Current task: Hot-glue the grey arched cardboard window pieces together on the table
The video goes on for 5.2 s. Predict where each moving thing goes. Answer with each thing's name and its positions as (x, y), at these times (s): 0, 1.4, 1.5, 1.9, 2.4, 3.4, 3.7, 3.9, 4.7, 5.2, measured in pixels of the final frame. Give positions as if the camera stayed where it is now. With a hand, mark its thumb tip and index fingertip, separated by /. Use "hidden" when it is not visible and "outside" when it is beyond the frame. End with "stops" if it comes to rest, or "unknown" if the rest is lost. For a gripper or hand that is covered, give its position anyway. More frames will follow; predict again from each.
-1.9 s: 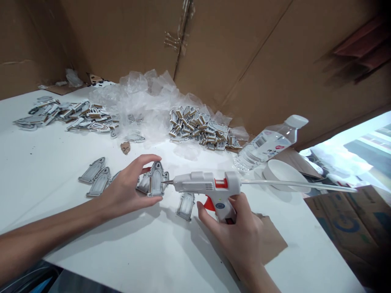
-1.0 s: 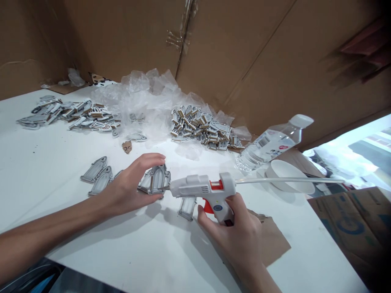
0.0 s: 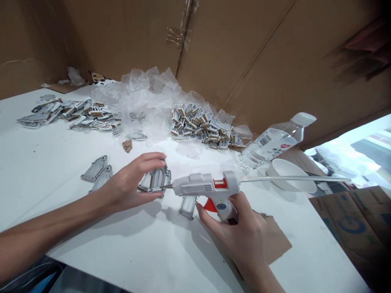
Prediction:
white hot glue gun with red trigger: (209, 188) (240, 176) (240, 175) (236, 175) (233, 176) (209, 185) (207, 185) (205, 186) (204, 186) (207, 185)
grey arched cardboard window piece: (157, 180) (175, 200) stops
grey arched cardboard window piece: (167, 177) (167, 177) (167, 177) (163, 187) (162, 181) (161, 184) (161, 184) (161, 184) (160, 185) (159, 180)
left hand: (161, 190)/(166, 165) (174, 217)/(186, 175) (172, 219)/(185, 175) (156, 196)/(172, 171) (160, 193)/(172, 166) (160, 195)/(164, 178) (160, 195)/(165, 178) (160, 195)/(165, 178) (160, 195)/(165, 179) (159, 192)/(166, 173)
right hand: (203, 202)/(222, 201) (225, 193)/(242, 195) (225, 192)/(241, 193) (222, 191)/(242, 197) (220, 191)/(237, 196) (206, 203)/(225, 204) (206, 203)/(223, 204) (206, 205)/(220, 203) (209, 206)/(219, 203) (205, 203)/(222, 202)

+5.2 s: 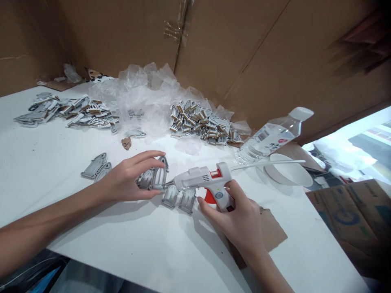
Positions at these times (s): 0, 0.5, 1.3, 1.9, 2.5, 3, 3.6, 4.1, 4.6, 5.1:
white hot glue gun with red trigger: (206, 180) (206, 179) (206, 180) (204, 182) (207, 181) (210, 179) (219, 173) (220, 172) (216, 172) (206, 178)
grey arched cardboard window piece: (159, 175) (158, 172) (161, 189) (161, 189) (160, 190) (159, 181) (159, 188) stops
left hand: (159, 187)/(165, 169) (158, 184)/(164, 164) (160, 205)/(165, 163) (160, 205)/(162, 163) (158, 206)/(164, 165) (158, 194)/(165, 163) (159, 203)/(169, 164) (154, 200)/(169, 164) (141, 189)/(161, 160) (147, 195)/(162, 163)
right hand: (204, 197)/(221, 196) (204, 197)/(221, 197) (205, 194)/(220, 193) (209, 196)/(218, 193) (207, 193)/(221, 191) (209, 192)/(225, 192) (211, 189)/(233, 196) (212, 189)/(233, 194) (210, 190)/(231, 194) (200, 197)/(220, 199)

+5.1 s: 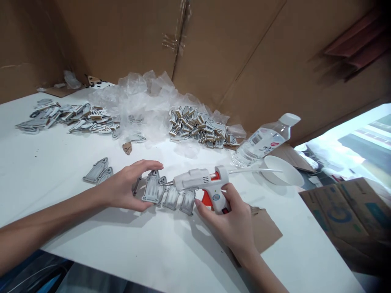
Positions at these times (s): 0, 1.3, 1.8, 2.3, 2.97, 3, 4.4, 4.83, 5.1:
white hot glue gun with red trigger: (205, 181) (193, 191) (195, 189) (197, 189) (198, 187) (198, 187) (200, 186) (206, 183) (207, 181)
grey arched cardboard window piece: (152, 187) (154, 190) (152, 189) (150, 186) (153, 195) (153, 195) (151, 191) (146, 188) (143, 191)
left hand: (149, 199)/(163, 168) (153, 204)/(160, 182) (152, 204)/(160, 180) (151, 199)/(158, 173) (154, 212)/(161, 173) (154, 212)/(161, 173) (152, 205)/(160, 172) (145, 200)/(158, 165) (141, 203)/(158, 165)
right hand: (199, 199)/(218, 201) (199, 204)/(210, 206) (195, 204)/(208, 199) (197, 204)/(211, 200) (196, 200)/(211, 198) (196, 200)/(211, 198) (200, 198)/(214, 198) (203, 197)/(217, 197) (203, 197)/(217, 197)

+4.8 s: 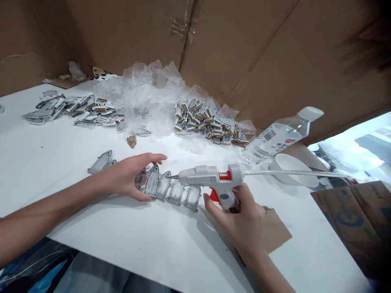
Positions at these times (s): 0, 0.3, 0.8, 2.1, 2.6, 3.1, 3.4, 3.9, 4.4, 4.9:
white hot glue gun with red trigger: (214, 180) (215, 178) (215, 177) (216, 179) (217, 179) (206, 181) (205, 183) (205, 182) (207, 181) (210, 180)
grey arched cardboard window piece: (140, 180) (140, 180) (138, 175) (158, 183) (157, 186) (159, 192) (159, 193) (159, 192) (158, 189) (156, 182)
left hand: (150, 194)/(164, 160) (145, 197)/(164, 159) (133, 184)/(155, 159) (156, 194)/(163, 179) (153, 200)/(159, 192) (155, 210)/(161, 168) (157, 210)/(162, 168) (157, 210)/(163, 168) (156, 207)/(165, 168) (154, 198)/(162, 164)
right hand: (210, 194)/(226, 194) (211, 194)/(226, 195) (213, 194)/(227, 195) (211, 195)/(228, 198) (211, 195)/(228, 197) (205, 197)/(218, 193) (207, 198)/(216, 193) (206, 197)/(216, 193) (206, 196)/(219, 194) (206, 196)/(221, 195)

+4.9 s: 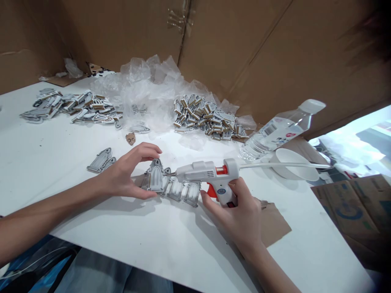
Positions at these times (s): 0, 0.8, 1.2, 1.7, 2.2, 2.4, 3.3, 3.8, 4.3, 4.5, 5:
white hot glue gun with red trigger: (210, 175) (202, 182) (201, 182) (205, 179) (206, 178) (212, 174) (216, 170) (218, 171) (216, 171) (217, 170) (210, 174)
grey arched cardboard window piece: (156, 177) (157, 180) (157, 180) (156, 176) (154, 171) (150, 163) (144, 182) (147, 183) stops
grey arched cardboard window piece: hidden hidden hidden hidden hidden hidden (109, 164) (120, 177) (131, 159) (152, 162) (160, 172)
left hand: (154, 194)/(161, 160) (153, 199)/(160, 167) (153, 200)/(161, 168) (152, 196)/(158, 164) (154, 189)/(155, 157) (149, 180)/(151, 148) (142, 200)/(155, 163) (110, 187)/(130, 158) (128, 172)/(142, 151) (147, 174)/(162, 149) (155, 191)/(160, 151)
right hand: (206, 191)/(221, 190) (207, 197)/(218, 196) (207, 197)/(216, 195) (204, 195)/(220, 194) (205, 194)/(222, 195) (208, 191)/(229, 195) (212, 190)/(229, 188) (213, 189)/(232, 191) (210, 189)/(231, 190) (210, 190)/(231, 191) (207, 194)/(226, 193)

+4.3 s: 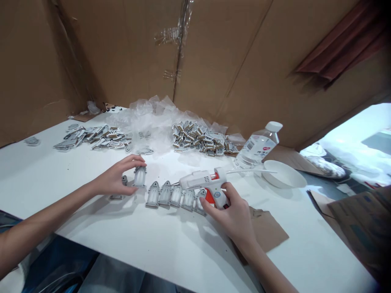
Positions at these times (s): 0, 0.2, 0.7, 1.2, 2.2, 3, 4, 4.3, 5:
white hot glue gun with red trigger: (206, 181) (206, 181) (202, 184) (203, 184) (199, 188) (202, 186) stops
grey arched cardboard window piece: (140, 175) (156, 175) (161, 182) (160, 184) (160, 184) (158, 183) (163, 192) stops
left hand: (137, 186)/(148, 168) (152, 187)/(163, 166) (159, 200)/(162, 167) (159, 201)/(164, 182) (158, 205)/(162, 188) (157, 200)/(162, 179) (160, 212)/(164, 176) stops
right hand: (202, 197)/(219, 197) (202, 197)/(219, 197) (201, 202)/(216, 200) (203, 201)/(218, 201) (204, 205)/(215, 204) (200, 203)/(213, 200) (200, 200)/(216, 201) (200, 199)/(213, 198) (204, 200)/(213, 199)

